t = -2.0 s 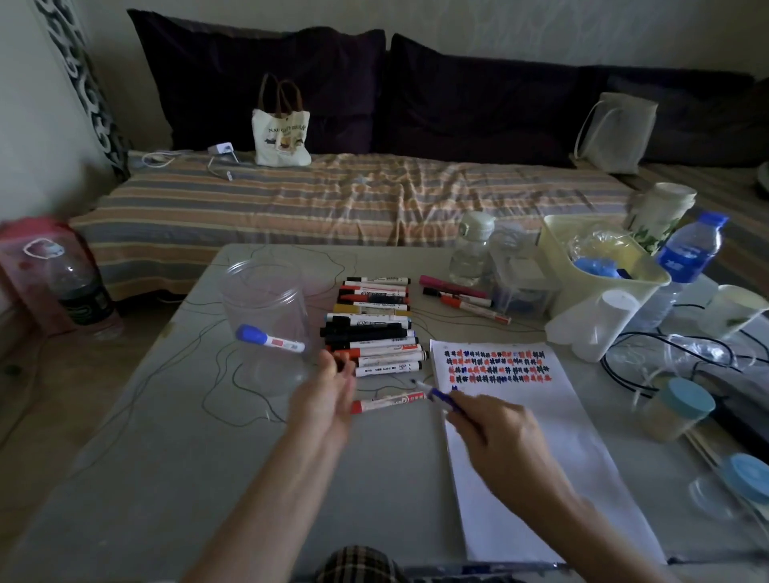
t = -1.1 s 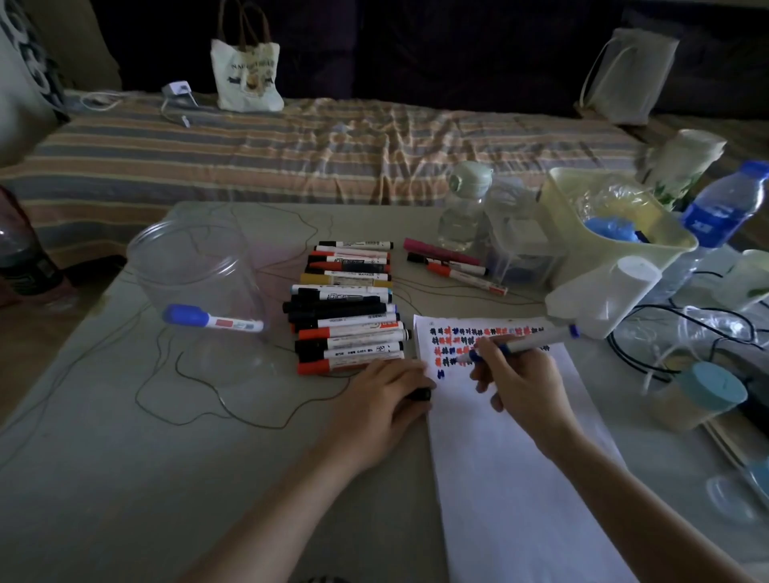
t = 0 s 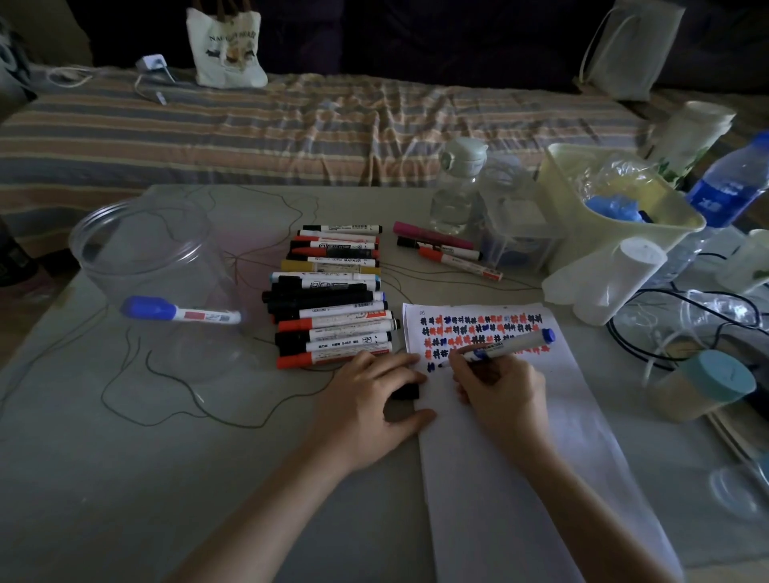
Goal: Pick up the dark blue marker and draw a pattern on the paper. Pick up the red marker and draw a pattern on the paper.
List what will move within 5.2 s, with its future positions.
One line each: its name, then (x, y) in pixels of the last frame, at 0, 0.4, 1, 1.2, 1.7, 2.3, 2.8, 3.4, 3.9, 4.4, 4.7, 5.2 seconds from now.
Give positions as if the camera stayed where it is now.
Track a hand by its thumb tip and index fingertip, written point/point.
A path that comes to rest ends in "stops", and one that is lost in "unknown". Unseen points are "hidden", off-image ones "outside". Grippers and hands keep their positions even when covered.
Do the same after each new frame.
dark blue marker: (507, 346) (506, 347) (511, 348) (519, 341) (535, 381) (516, 399) (457, 378) (457, 294) (453, 275) stops
red marker with red label: (334, 355) (334, 355) (334, 355) (334, 355) (334, 355) (334, 355) (334, 355) (340, 355) (343, 360) (392, 391) (424, 387) (426, 419)
left hand: (435, 410)/(426, 375) (433, 410)/(424, 377) (426, 394)/(424, 375) (418, 391)/(420, 376) (389, 358)/(389, 347) (413, 374)/(416, 363) (377, 367)/(379, 348) (314, 388)/(316, 353) (341, 357)/(345, 340) (357, 342)/(374, 337) (391, 345)/(404, 340) (343, 328)/(364, 342)
right hand: (455, 356)/(457, 372) (456, 357)/(460, 376) (459, 356)/(463, 373) (462, 350)/(465, 362) (491, 366)/(471, 358) (464, 390)/(456, 378) (483, 367)/(455, 379) (462, 297)/(464, 288) (360, 345)/(356, 318) (379, 385)/(382, 408) (417, 390)/(411, 384) (420, 432)/(426, 442)

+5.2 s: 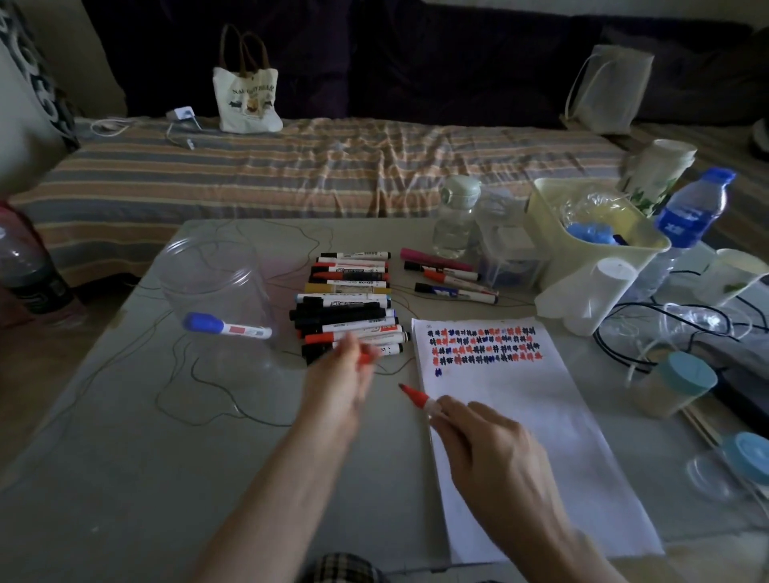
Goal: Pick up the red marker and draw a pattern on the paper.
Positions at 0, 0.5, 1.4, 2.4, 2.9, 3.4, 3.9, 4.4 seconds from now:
red marker with red label: (435, 409) (479, 357) (494, 347) (489, 350) (492, 351) (505, 340) (489, 382) (463, 381)
left hand: (362, 338)/(381, 350) (423, 378)/(422, 358) (442, 398)/(421, 363) (441, 397)/(420, 364) (441, 398)/(422, 365) (385, 362)/(397, 351) (369, 385)/(364, 368) (388, 388)/(385, 375)
right hand: (430, 420)/(436, 431) (489, 364)/(473, 341) (458, 360)/(464, 361) (455, 363)/(460, 367) (457, 359)/(461, 365) (468, 341)/(469, 348) (456, 373)/(445, 382) (427, 377)/(418, 394)

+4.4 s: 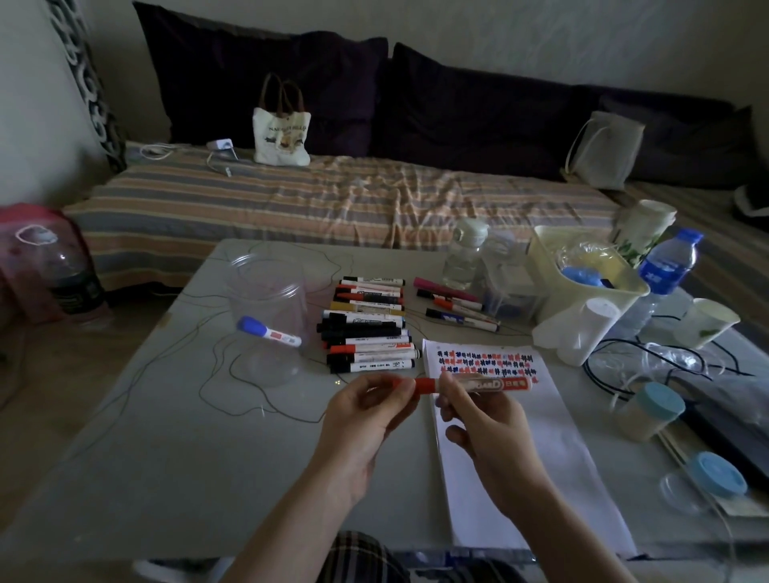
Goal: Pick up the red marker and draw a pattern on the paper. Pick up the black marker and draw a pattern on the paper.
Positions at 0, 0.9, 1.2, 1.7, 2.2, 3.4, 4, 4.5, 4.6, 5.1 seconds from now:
red marker with red label: (471, 385) (358, 353) (292, 297) (280, 311) (281, 337) stops
slim black marker: (379, 356) (379, 356) (379, 356) (379, 356) (372, 358) (436, 414) (485, 402) (534, 365) (531, 365) (513, 369)
left hand: (411, 385)/(407, 376) (324, 337)/(309, 326) (261, 268)/(237, 253) (271, 273)/(259, 267) (343, 400)/(338, 396) (405, 366)/(416, 367) (422, 372)/(425, 371) (449, 404)/(435, 376) stops
right hand: (444, 377)/(435, 392) (387, 373)/(377, 383) (312, 322)/(314, 318) (378, 354)/(373, 349) (384, 365)/(379, 349) (428, 396)/(418, 413) (476, 400)/(470, 381) (491, 360)/(487, 361) (487, 360)/(482, 368) (468, 368)/(470, 390)

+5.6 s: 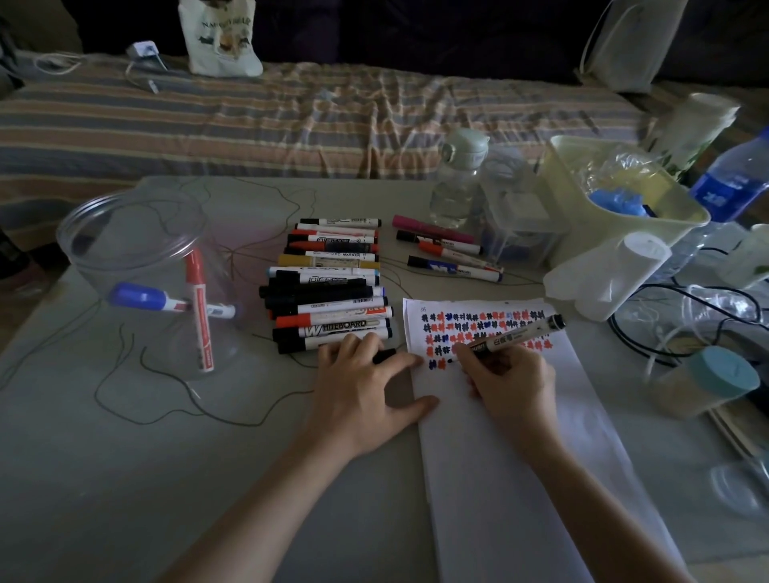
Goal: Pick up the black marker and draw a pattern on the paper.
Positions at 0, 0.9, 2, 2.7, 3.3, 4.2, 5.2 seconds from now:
slim black marker: (514, 335) (512, 337) (523, 376) (509, 386) (425, 407) (455, 274) (455, 274)
white marker with black cap: (333, 340) (333, 340) (333, 340) (333, 340) (333, 340) (337, 344) (451, 395)
left hand: (438, 395)/(416, 356) (440, 395)/(418, 355) (408, 374)/(406, 358) (421, 395)/(419, 381) (380, 385)/(384, 362) (298, 367)/(300, 337) (329, 315)/(336, 313)
right hand: (460, 345)/(467, 367) (460, 348)/(467, 366) (495, 370)/(473, 369) (457, 383)/(448, 389) (438, 428)/(432, 424) (376, 320)/(368, 302) (437, 403)/(435, 391)

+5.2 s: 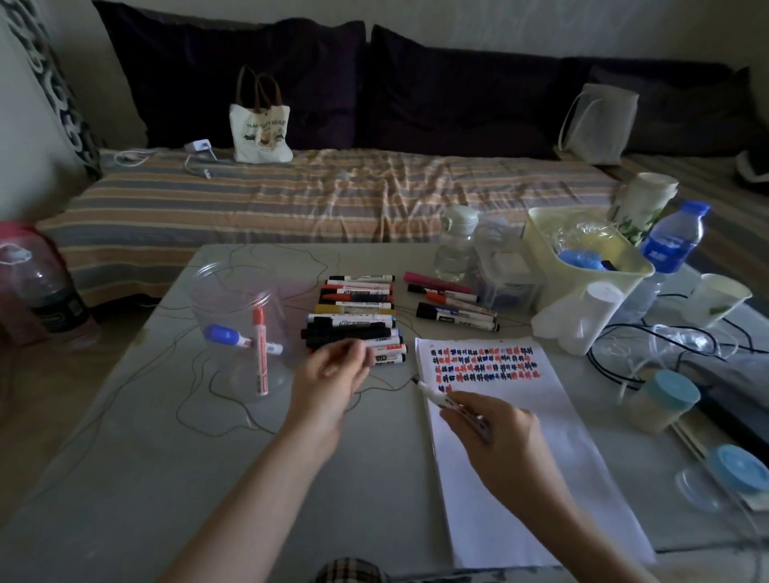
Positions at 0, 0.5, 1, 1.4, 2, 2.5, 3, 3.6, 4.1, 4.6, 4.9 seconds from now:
white marker with black cap: (454, 406) (483, 359) (502, 356) (498, 356) (492, 360) (496, 359) (514, 352) (500, 408) (469, 398) (377, 380) (327, 363)
left hand: (361, 346)/(366, 345) (424, 391)/(426, 387) (449, 406)/(434, 385) (447, 407)/(431, 386) (448, 407)/(433, 387) (448, 406)/(432, 387) (415, 403)/(416, 394) (397, 398)/(393, 387) (400, 392)/(398, 386) (329, 370)/(324, 351) (287, 347)/(268, 330)
right hand: (443, 409)/(442, 401) (502, 371)/(503, 331) (465, 364)/(468, 374) (463, 368)/(472, 388) (461, 376)/(469, 389) (463, 373)/(470, 389) (472, 356)/(479, 379) (472, 394)/(464, 398) (439, 392)/(430, 400) (406, 401)/(402, 401) (341, 399)/(346, 377)

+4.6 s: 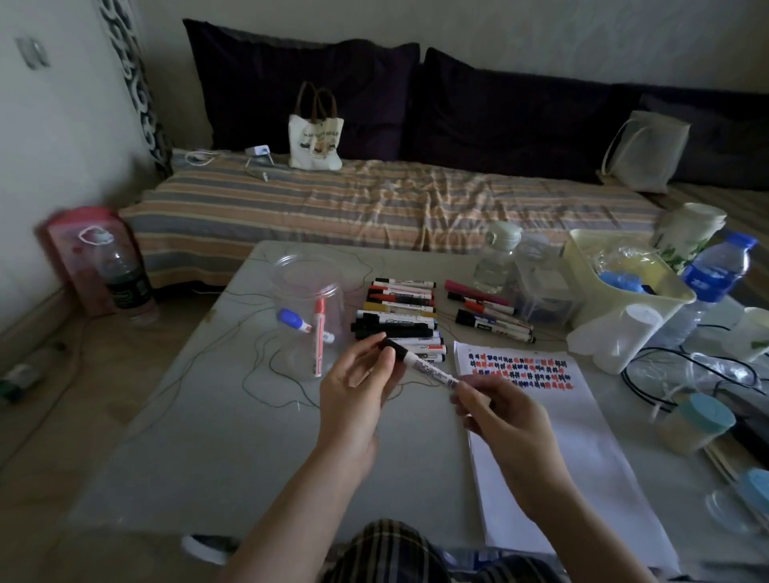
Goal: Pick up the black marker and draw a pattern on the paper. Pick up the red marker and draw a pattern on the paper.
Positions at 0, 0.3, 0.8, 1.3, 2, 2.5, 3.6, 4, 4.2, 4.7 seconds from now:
white marker with black cap: (430, 369) (388, 349) (305, 285) (319, 334) stops
white marker with red cap: (415, 349) (415, 349) (415, 349) (415, 349) (406, 342) (462, 414) (513, 419) (567, 429) (546, 411) (569, 374)
left hand: (391, 354)/(388, 338) (362, 330)/(349, 314) (292, 246)/(289, 237) (387, 374)/(386, 366) (385, 391)/(379, 386) (431, 387)/(439, 381) (484, 407)/(492, 398) (437, 403)/(443, 404) (463, 410)/(471, 398) (481, 413)/(472, 386)
right hand: (458, 388)/(454, 387) (400, 381)/(406, 362) (424, 393)/(420, 376) (439, 380)/(435, 364) (415, 349)/(418, 342) (453, 409)/(446, 427) (505, 413)/(497, 411) (561, 438)/(553, 413) (536, 415)/(527, 401) (535, 367)/(527, 379)

